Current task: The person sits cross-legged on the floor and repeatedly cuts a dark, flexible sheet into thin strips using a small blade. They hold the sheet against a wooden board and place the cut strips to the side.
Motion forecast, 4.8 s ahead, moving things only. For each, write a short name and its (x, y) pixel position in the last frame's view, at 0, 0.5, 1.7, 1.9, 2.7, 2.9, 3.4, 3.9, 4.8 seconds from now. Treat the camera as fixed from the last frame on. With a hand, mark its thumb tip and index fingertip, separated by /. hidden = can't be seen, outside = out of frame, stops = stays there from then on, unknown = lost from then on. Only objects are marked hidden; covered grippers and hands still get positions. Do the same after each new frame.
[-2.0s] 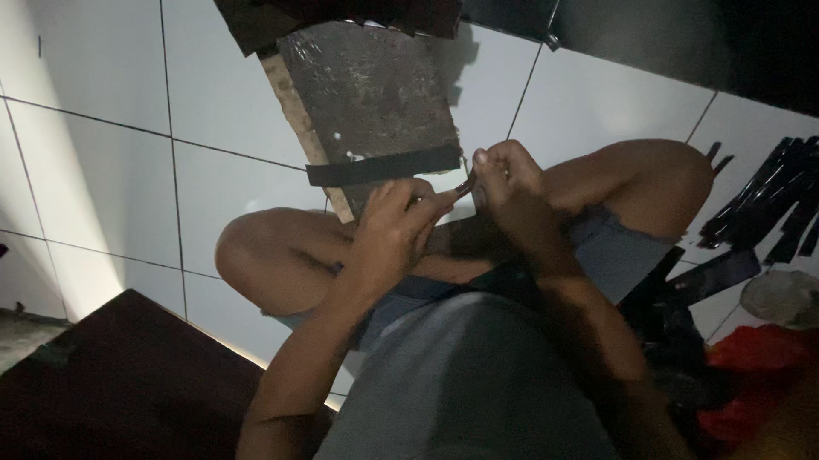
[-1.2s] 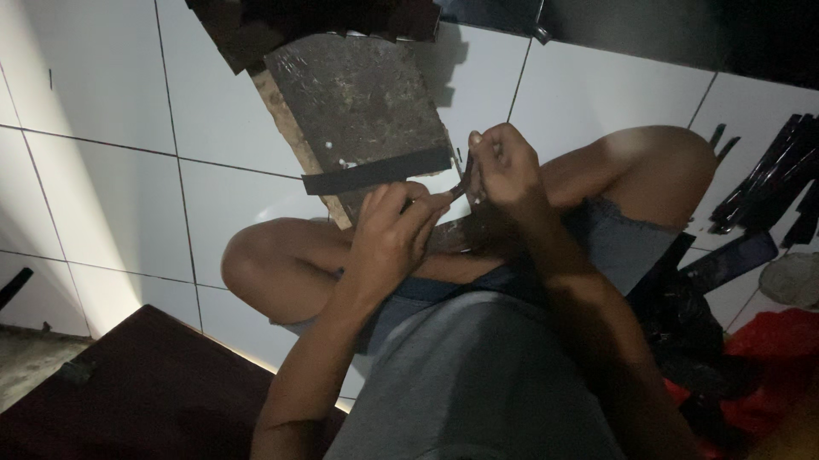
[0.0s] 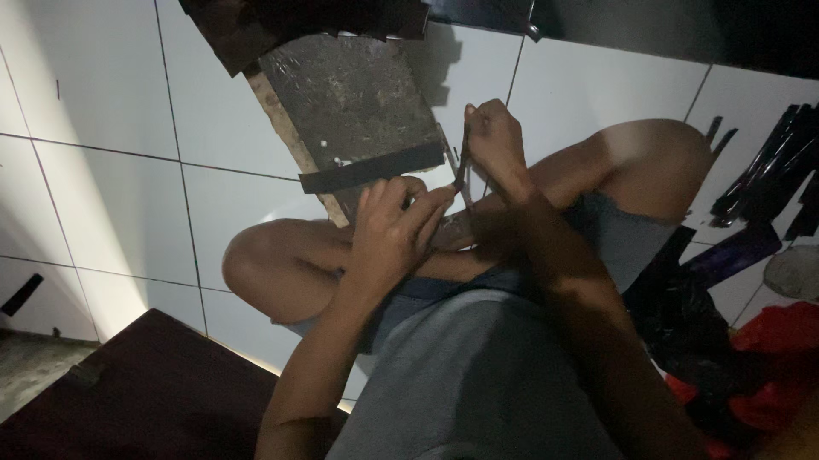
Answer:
dark flexible strip: (462, 166) (459, 138) outside outside hidden hidden hidden hidden hidden
dark flexible strip: (372, 169) (372, 169) (375, 160) (374, 155) (434, 185) (416, 193) stops
left hand: (445, 207)/(449, 190) (449, 199)/(464, 180) (419, 189)/(418, 158) (401, 174)/(395, 150) (419, 212)/(422, 196) (430, 201)/(432, 186) (443, 192)/(439, 173) (449, 190)/(448, 168) (441, 200)/(453, 186)
right hand: (471, 110)/(476, 121) (483, 99)/(485, 113) (546, 98)/(556, 80) (546, 120)/(544, 110) (470, 181)/(463, 171) (465, 178)/(460, 165) (469, 176)/(459, 153) (471, 182)/(459, 163) (484, 181)/(471, 177)

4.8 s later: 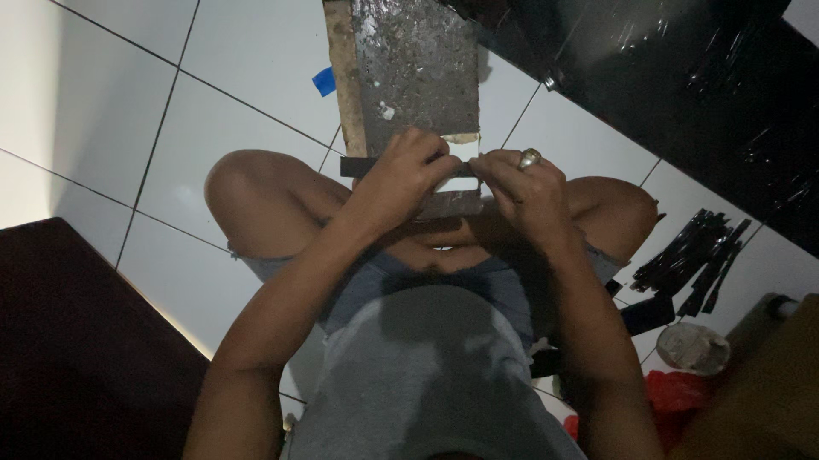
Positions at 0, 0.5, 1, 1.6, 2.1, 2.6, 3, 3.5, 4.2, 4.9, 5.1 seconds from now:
dark flexible strip: (409, 167) (412, 175) (464, 171) (474, 171) (476, 172) (481, 168) (487, 154) (554, 170) (408, 167) stops
left hand: (439, 176)/(455, 166) (444, 176)/(453, 169) (452, 184)/(464, 169) (453, 179)/(469, 169) (457, 176)/(470, 168) (463, 179)/(476, 168) (469, 183)/(489, 161) (484, 176)/(491, 156) (436, 189)/(449, 165) (444, 188)/(453, 173) (436, 192)/(452, 175)
right hand: (482, 170)/(474, 161) (498, 169)/(495, 149) (491, 150)/(486, 164) (497, 149)/(493, 162) (496, 134)/(495, 148) (493, 135)/(494, 151) (497, 131)/(496, 146) (636, 180)/(632, 181) (473, 181)/(469, 157) (482, 181)/(470, 171) (490, 185)/(471, 169)

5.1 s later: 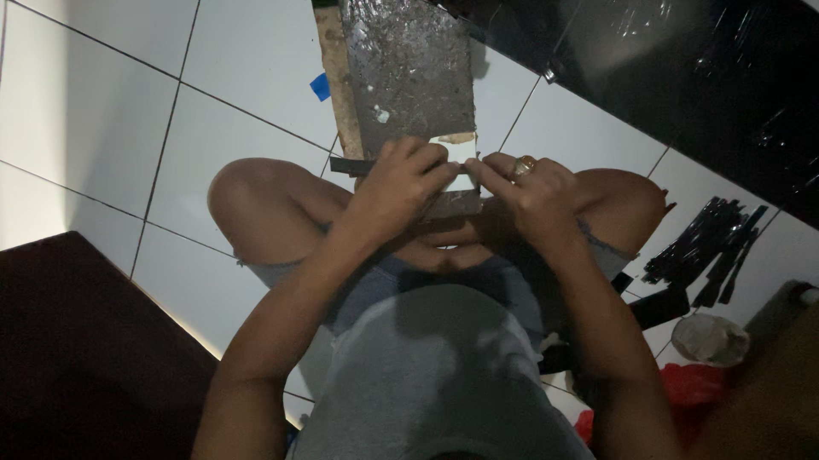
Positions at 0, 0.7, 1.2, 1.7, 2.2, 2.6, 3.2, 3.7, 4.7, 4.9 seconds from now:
dark flexible strip: (403, 167) (467, 161) (475, 162) (479, 160) (480, 161) (482, 157) (482, 150) (493, 144) hidden hidden
left hand: (437, 186)/(452, 168) (451, 180)/(463, 163) (456, 185)/(471, 163) (457, 177)/(469, 163) (462, 176)/(472, 166) (464, 175)/(474, 163) (467, 179)/(476, 164) (470, 186)/(489, 162) stops
right hand: (492, 177)/(472, 161) (486, 143)/(483, 156) (490, 139)/(489, 155) (494, 133)/(495, 147) (493, 126)/(495, 143) (492, 119)/(494, 136) (491, 114)/(493, 130) (508, 111)/(510, 122) (584, 64)/(592, 53) (578, 45)/(602, 22)

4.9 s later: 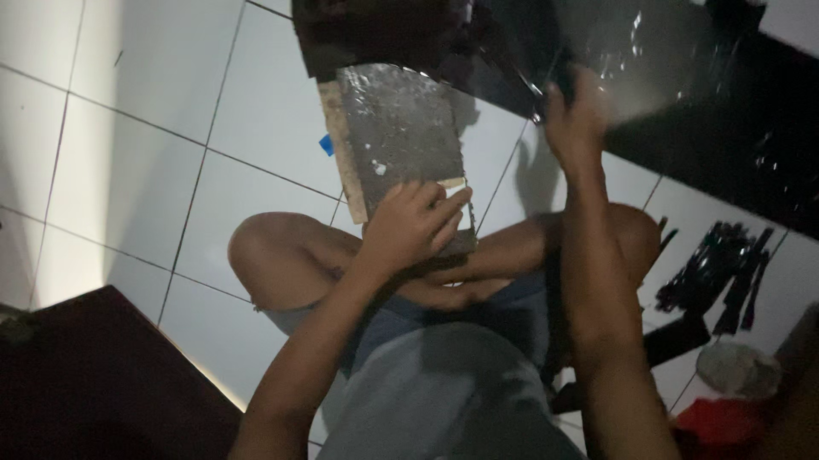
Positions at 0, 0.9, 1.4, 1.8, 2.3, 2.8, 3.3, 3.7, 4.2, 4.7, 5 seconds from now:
dark flexible strip: hidden (407, 134) (400, 207) (399, 211) (403, 210) (409, 210) (459, 195) (466, 197) (472, 197) (475, 197) (476, 190)
left hand: (456, 217)/(469, 191) (444, 219)/(456, 197) (434, 212)/(437, 189) (437, 212)/(441, 193) (430, 214)/(444, 202) (435, 218)/(444, 205) (449, 210)/(462, 193) (442, 215)/(455, 201) (448, 212)/(458, 201) stops
right hand: (550, 84)/(569, 63) (456, 107)/(437, 101) (466, 203)/(457, 184) (463, 208)/(456, 189) (474, 213)/(463, 197) (495, 209)/(479, 192) (480, 175)/(481, 187) (481, 174)/(482, 188) (486, 165)/(490, 177) (486, 161)/(492, 174) (484, 157)/(490, 169)

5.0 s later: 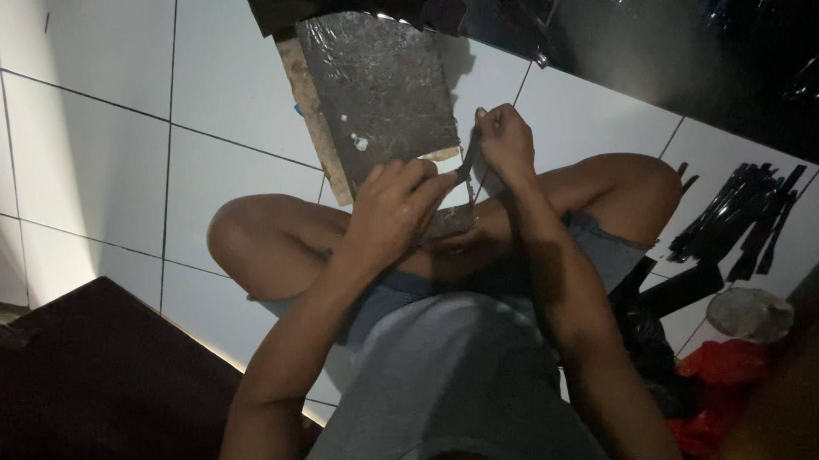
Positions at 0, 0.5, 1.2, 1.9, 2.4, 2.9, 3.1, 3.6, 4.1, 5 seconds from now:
dark flexible strip: (470, 156) (501, 144) (402, 221) (361, 228) (363, 230) (438, 201) (449, 191) (457, 188) (463, 181) (470, 166)
left hand: (440, 194)/(453, 177) (450, 203)/(470, 174) (416, 201)/(425, 174) (433, 197)/(438, 175) (423, 203)/(435, 189) (447, 200)/(452, 183) (450, 191)/(458, 174) (433, 202)/(450, 184) (439, 195)/(451, 182) (447, 195)/(453, 182)
right hand: (480, 111)/(487, 124) (543, 83)/(539, 95) (450, 244)/(452, 222) (465, 189)/(456, 172) (479, 193)/(457, 183) (482, 158)/(481, 158) (471, 149)/(472, 160) (474, 146)/(474, 160) (480, 133)/(479, 147) (479, 114)/(483, 129)

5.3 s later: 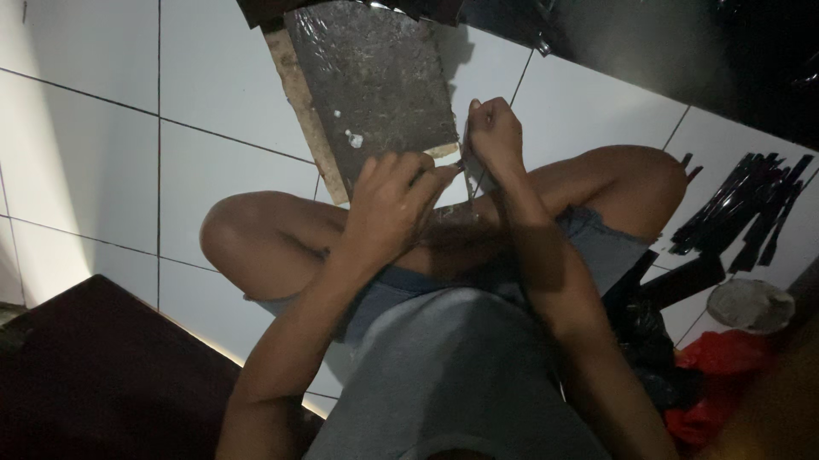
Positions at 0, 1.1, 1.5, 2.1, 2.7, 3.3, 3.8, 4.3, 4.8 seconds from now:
dark flexible strip: (463, 148) (591, 229) (470, 289) (512, 79) (499, 65) hidden hidden hidden hidden
dark flexible strip: hidden hidden hidden hidden hidden hidden outside (400, 222) (382, 218)
left hand: (441, 185)/(448, 171) (446, 200)/(451, 181) (474, 206)/(468, 176) (412, 215)/(411, 185) (356, 187)/(355, 164) outside (345, 7)/outside (406, 237)/(420, 212) (424, 212)/(429, 189)
right hand: (474, 104)/(479, 119) (660, 140)/(649, 143) (492, 307)/(497, 278) (536, 106)/(542, 94) (473, 173)/(475, 162) (492, 229)/(491, 219) (497, 222)/(495, 214) (492, 213)/(491, 193) (446, 202)/(441, 183)

